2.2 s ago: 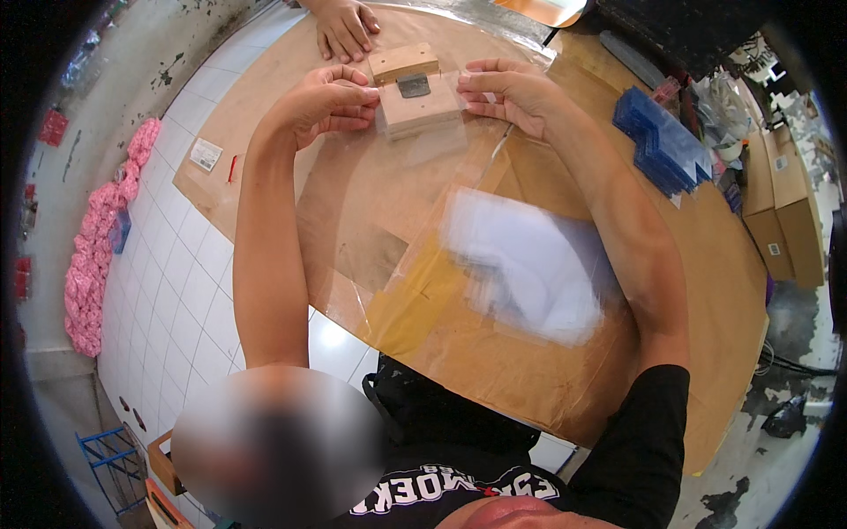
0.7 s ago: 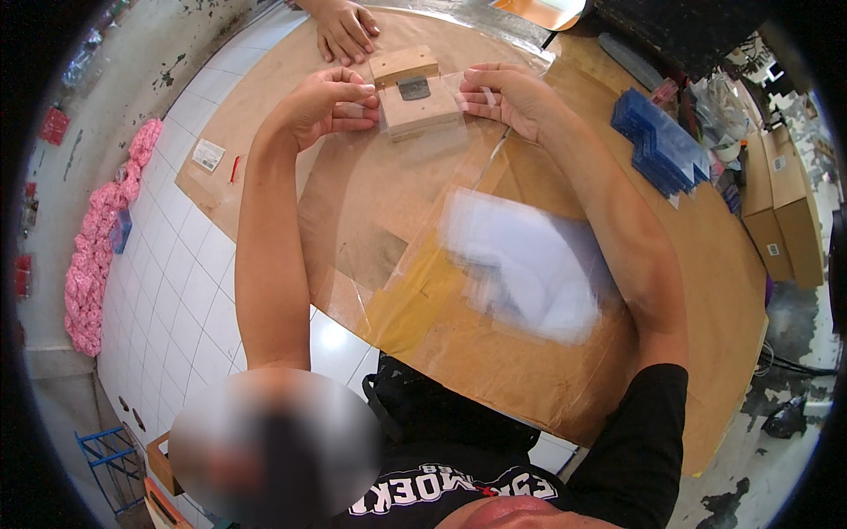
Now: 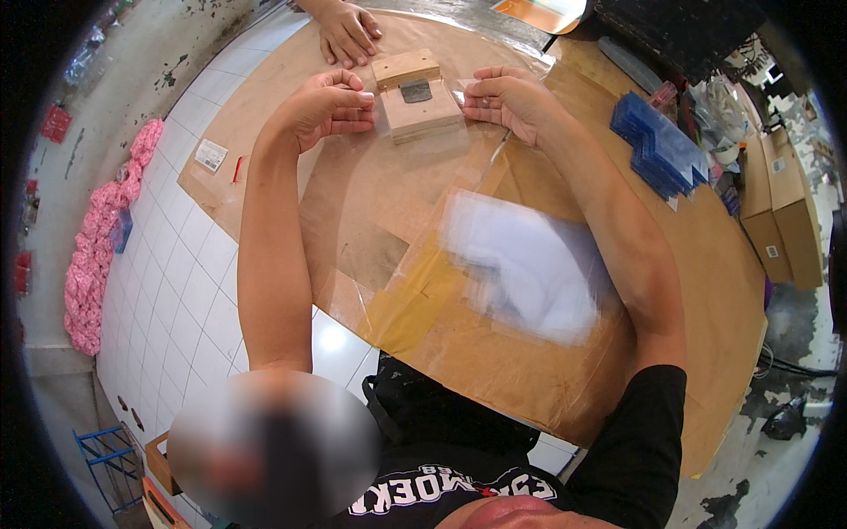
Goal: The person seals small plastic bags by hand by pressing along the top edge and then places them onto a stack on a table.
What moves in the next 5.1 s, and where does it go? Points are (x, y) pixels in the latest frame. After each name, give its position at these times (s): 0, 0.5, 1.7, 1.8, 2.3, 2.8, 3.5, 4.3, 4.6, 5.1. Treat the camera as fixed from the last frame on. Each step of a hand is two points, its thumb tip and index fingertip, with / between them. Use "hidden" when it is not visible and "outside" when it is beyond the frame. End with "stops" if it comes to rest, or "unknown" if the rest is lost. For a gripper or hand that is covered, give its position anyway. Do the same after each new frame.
clear plastic sheet: (423, 122) (424, 122) (426, 120) (427, 118) (427, 118) (423, 120) (532, 252) (571, 259) stops
left hand: (371, 93)/(360, 88) (365, 86)/(359, 87) (381, 91)/(376, 82) (381, 89)/(376, 82) (376, 93)/(376, 82) (378, 81)/(376, 76) (517, 180)/(519, 171) (520, 260)/(531, 218) stops
right hand: (469, 83)/(474, 77) (483, 68)/(481, 66) (458, 83)/(457, 70) (463, 81)/(461, 66) (471, 80)/(461, 68) (504, 52)/(498, 41) (572, 291)/(572, 220) (642, 186)/(651, 157) (670, 173)/(677, 153) (677, 173)/(679, 158)

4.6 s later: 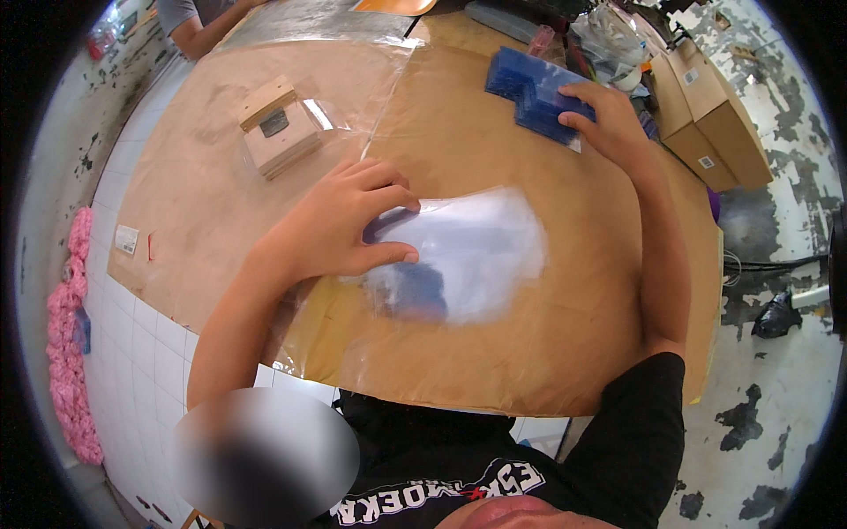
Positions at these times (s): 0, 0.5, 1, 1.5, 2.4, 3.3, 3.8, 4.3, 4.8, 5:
clear plastic sheet: hidden (559, 96) (559, 96) (554, 95) (431, 168) (452, 252) (449, 264) stops
left hand: (410, 256)/(410, 210) (410, 254)/(407, 211) (410, 256)/(408, 210) (410, 253)/(407, 212) (373, 149)/(401, 135) (434, 219)/(458, 208) (437, 234)/(457, 211) (434, 243)/(453, 214) (431, 241)/(449, 205) (431, 243)/(448, 203)
right hand: (564, 115)/(567, 93) (572, 114)/(571, 98) (570, 112)/(569, 101) (576, 93)/(577, 95) (466, 216)/(474, 205) (465, 199)/(460, 185) (460, 220)/(467, 211) (458, 220)/(468, 210) (457, 222)/(468, 213) (457, 225)/(468, 217)

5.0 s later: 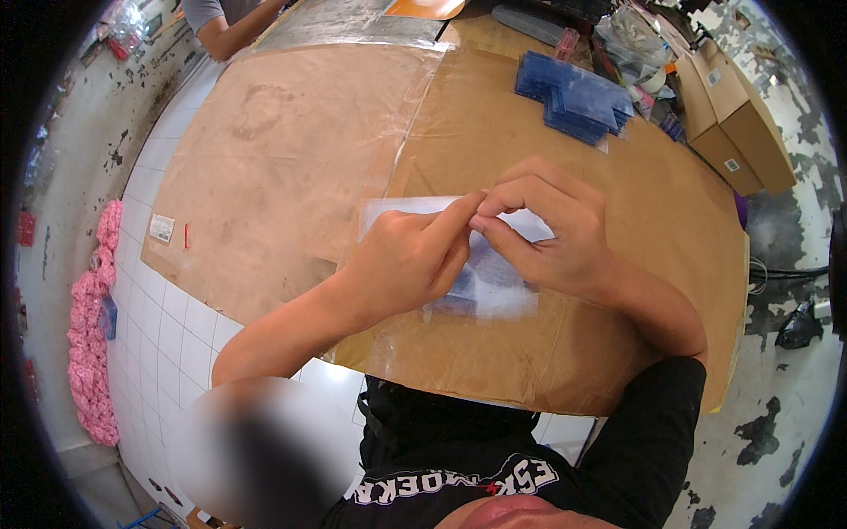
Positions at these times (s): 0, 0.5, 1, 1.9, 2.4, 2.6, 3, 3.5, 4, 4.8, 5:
clear plastic sheet: (483, 254) (483, 257) (484, 255) (485, 259) (478, 254) (475, 261) (477, 270) (477, 273) (477, 268) (485, 275) (484, 278)
left hand: (462, 237)/(479, 199) (463, 239)/(479, 203) (466, 234)/(480, 200) (466, 236)/(484, 196) (461, 202)/(466, 192) (459, 202)/(466, 201) (465, 221)/(466, 226) (465, 234)/(469, 239) (472, 234)/(472, 238) (467, 252)/(474, 243) (466, 252)/(472, 248)
right hand: (487, 219)/(497, 211) (485, 221)/(494, 217) (486, 216)/(495, 206) (492, 223)/(492, 212) (482, 201)/(482, 191) (482, 214)/(481, 203) (480, 226)/(484, 214) (483, 245)/(487, 230) (489, 236)/(489, 225) (494, 253)/(499, 238) (493, 259)/(499, 242)

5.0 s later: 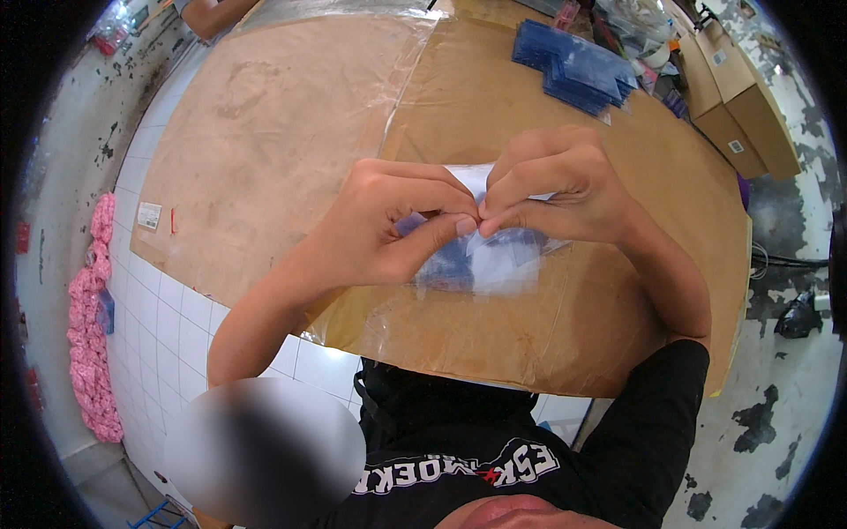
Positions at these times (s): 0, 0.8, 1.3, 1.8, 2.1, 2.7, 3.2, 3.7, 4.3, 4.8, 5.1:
clear plastic sheet: (482, 251) (479, 254) (460, 219) (480, 202) (486, 202) (488, 250) (485, 259) (484, 265) (485, 213) (486, 200) (447, 174)
thin clear protective film: hidden hidden (472, 171) (649, 63) (643, 88) hidden hidden hidden hidden hidden hidden
thin clear protective film: hidden hidden hidden hidden hidden hidden hidden hidden (563, 202) (622, 203) (641, 163)
left hand: (461, 223)/(468, 219) (466, 224)/(467, 226) (417, 139)/(417, 148) (405, 171)/(398, 173) (403, 185)/(398, 185) (469, 189)/(474, 201) (464, 211)/(468, 216) (466, 233)/(465, 235) (438, 180)/(434, 166) (432, 197)/(426, 166) (415, 141)/(400, 136)
right hand: (491, 231)/(498, 212) (492, 238)/(491, 216) (500, 158)/(509, 148) (696, 47)/(685, 50) (664, 31)/(652, 29) (487, 199)/(482, 183) (488, 220)/(487, 203) (490, 239)/(492, 230) (546, 180)/(544, 173) (542, 175)/(531, 132) (492, 169)/(485, 146)

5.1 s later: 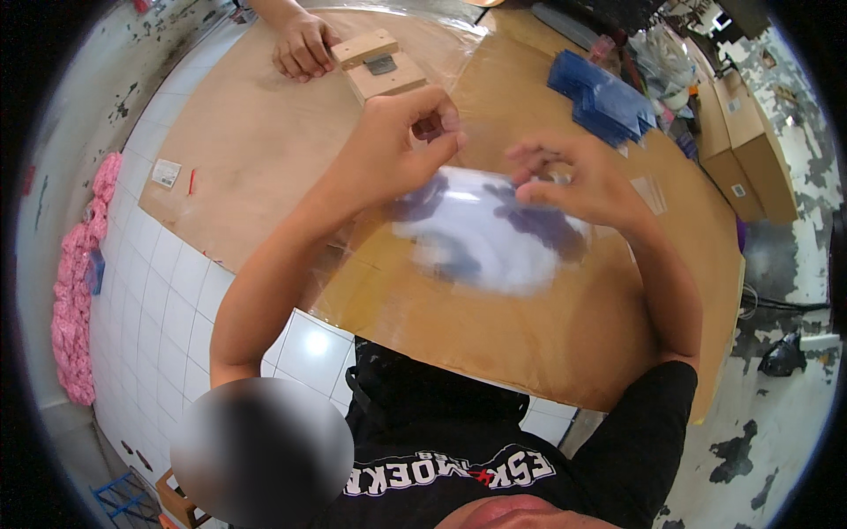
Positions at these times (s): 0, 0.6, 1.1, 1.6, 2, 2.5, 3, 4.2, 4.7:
clear plastic sheet: (483, 179) (408, 111) (389, 97) (388, 95) (387, 95) (388, 94) (389, 95) (389, 94) (363, 93)
left hand: (459, 143)/(445, 136) (356, 89)/(353, 113) (340, 76)/(345, 92) (335, 76)/(338, 89) (337, 77)/(334, 80) (344, 74)/(340, 77) (345, 77)/(337, 76) (335, 74)/(334, 76) (306, 61)/(303, 62)
right hand: (522, 180)/(518, 159) (425, 61)/(435, 70) (411, 52)/(425, 63) (419, 51)/(427, 47) (421, 54)/(430, 44) (414, 54)/(422, 46) (415, 54)/(422, 46) (417, 48)/(421, 47) (441, 24)/(440, 25)

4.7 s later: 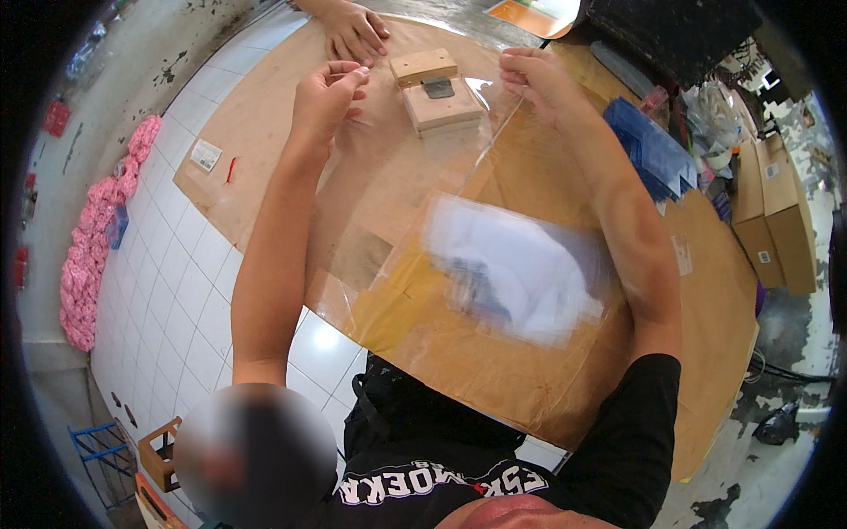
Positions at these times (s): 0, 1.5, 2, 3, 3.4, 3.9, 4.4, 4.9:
clear plastic sheet: (417, 112) (572, 273) (536, 268) (538, 286) (538, 290) (533, 295) (533, 298) (539, 290)
left hand: (363, 70)/(360, 70) (536, 244)/(539, 232) (537, 219)/(535, 214) (532, 249)/(536, 245) (529, 248)/(534, 251) (524, 257)/(527, 263) (520, 262)/(518, 271) (530, 251)/(534, 255)
right hand: (502, 53)/(501, 53) (676, 278)/(676, 274) (561, 226)/(559, 205) (564, 248)/(562, 240) (555, 256)/(561, 247) (553, 267)/(553, 259) (552, 267)/(552, 263) (550, 261)/(556, 243)

